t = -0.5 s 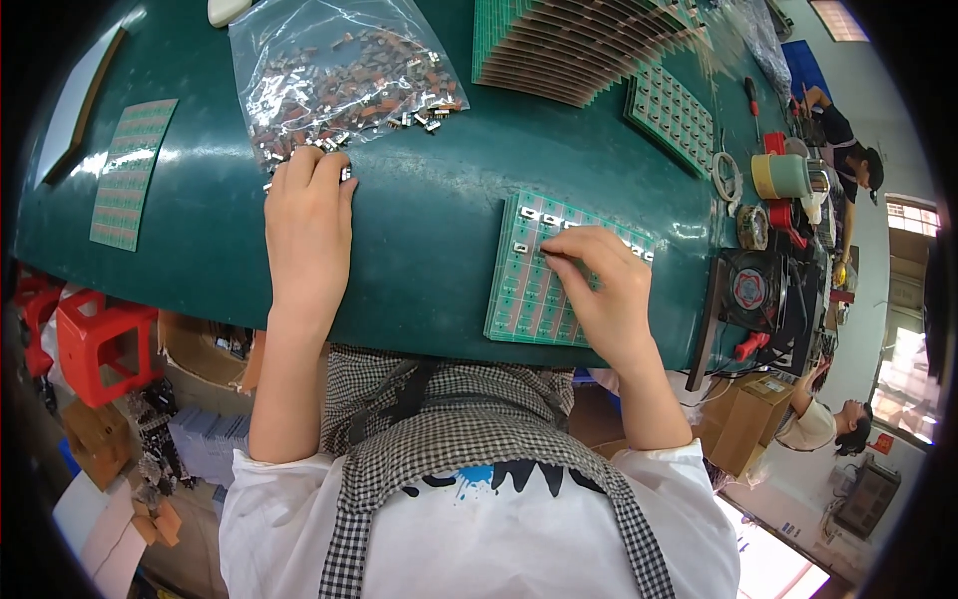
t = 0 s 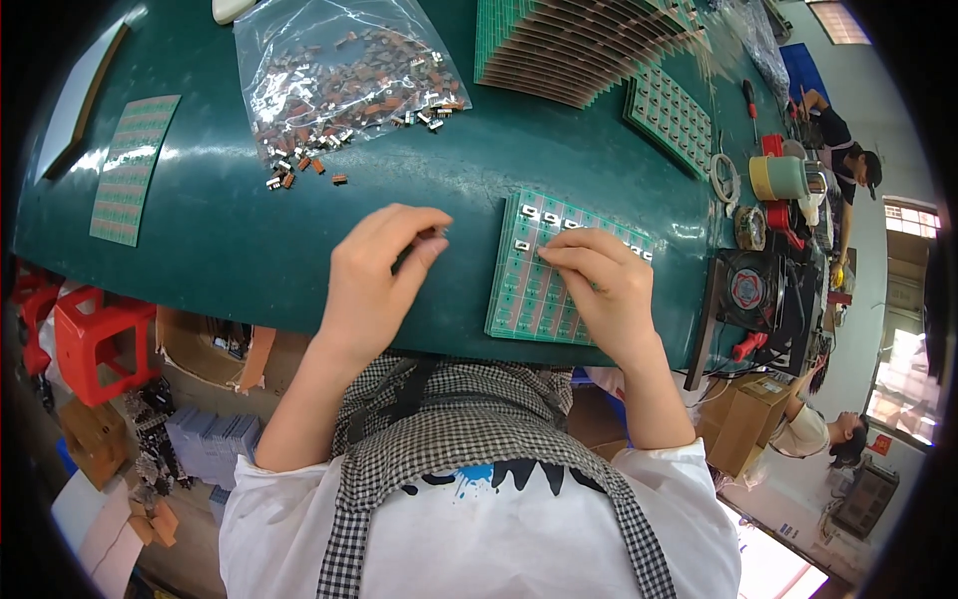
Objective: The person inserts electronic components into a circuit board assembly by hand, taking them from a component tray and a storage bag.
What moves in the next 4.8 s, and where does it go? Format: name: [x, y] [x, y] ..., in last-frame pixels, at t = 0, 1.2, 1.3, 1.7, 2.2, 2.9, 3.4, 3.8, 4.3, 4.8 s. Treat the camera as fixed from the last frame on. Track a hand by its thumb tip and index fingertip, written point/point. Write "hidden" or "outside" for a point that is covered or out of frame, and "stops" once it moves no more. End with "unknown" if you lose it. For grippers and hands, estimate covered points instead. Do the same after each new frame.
small metal USB connector: [440, 232] [504, 291] [504, 294] [563, 261] [571, 256] [562, 253] stops
small metal USB connector: [340, 178] [340, 178] [340, 178] [351, 179] [364, 180] [369, 186] [446, 254] [517, 319] [579, 259] [578, 256]
left hand: [435, 242]/[435, 221] [486, 298]/[512, 245] [493, 300]/[522, 251] [351, 183]/[346, 145] [350, 192]/[356, 173] [357, 195]/[366, 175] [445, 272]/[467, 235] [503, 325]/[538, 284] [323, 193]/[306, 158] [327, 183]/[327, 169]
right hand: [561, 263]/[548, 251] [530, 290]/[526, 267] [524, 297]/[519, 274] [567, 271]/[555, 257] [571, 267]/[571, 251] [570, 261]/[571, 249] [566, 270]/[569, 253] [524, 331]/[527, 303] [583, 266]/[586, 255] [583, 263]/[587, 252]

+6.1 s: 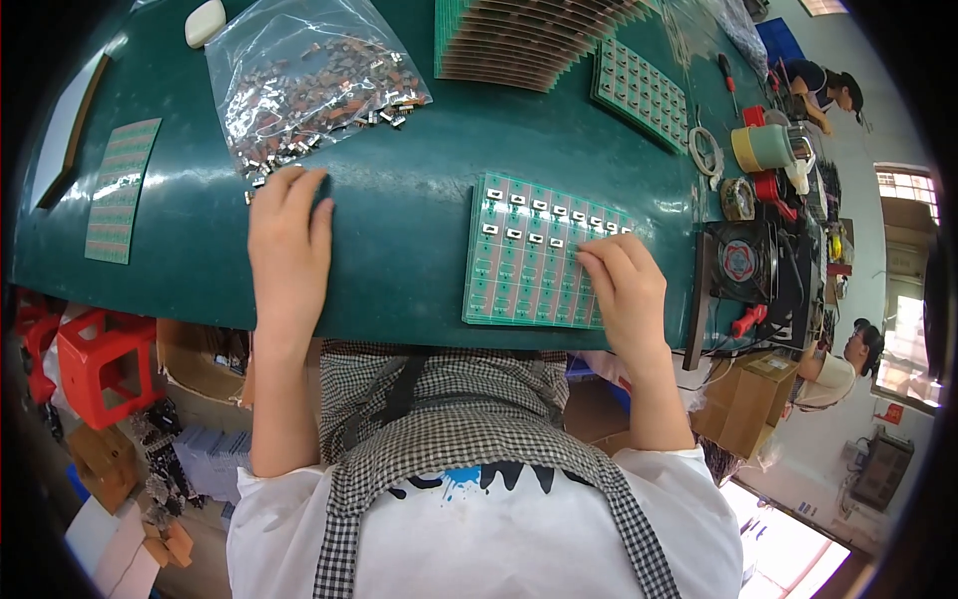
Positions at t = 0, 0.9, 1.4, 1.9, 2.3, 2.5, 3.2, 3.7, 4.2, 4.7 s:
small metal USB connector: hidden [343, 197] [341, 194] [343, 194] [484, 286] [501, 299] [589, 249] stops
small metal USB connector: hidden [305, 170] [305, 170] [305, 170] [305, 170] [305, 170] [332, 181] [379, 216] [517, 304] [609, 254]
left hand: [316, 202]/[310, 166] [335, 204]/[346, 175] [337, 202]/[342, 177] [342, 205]/[344, 178] [468, 294]/[480, 246] [488, 305]/[501, 250] [324, 191]/[328, 169] [370, 220]/[372, 184] [501, 307]/[514, 258] [317, 158]/[299, 125]
right hand: [579, 260]/[587, 248] [587, 252]/[583, 237] [587, 252]/[584, 239] [589, 257]/[579, 238] [558, 280]/[559, 249] [510, 304]/[506, 277] [599, 259]/[597, 247] [597, 258]/[596, 246] [527, 316]/[531, 297] [614, 261]/[616, 249]

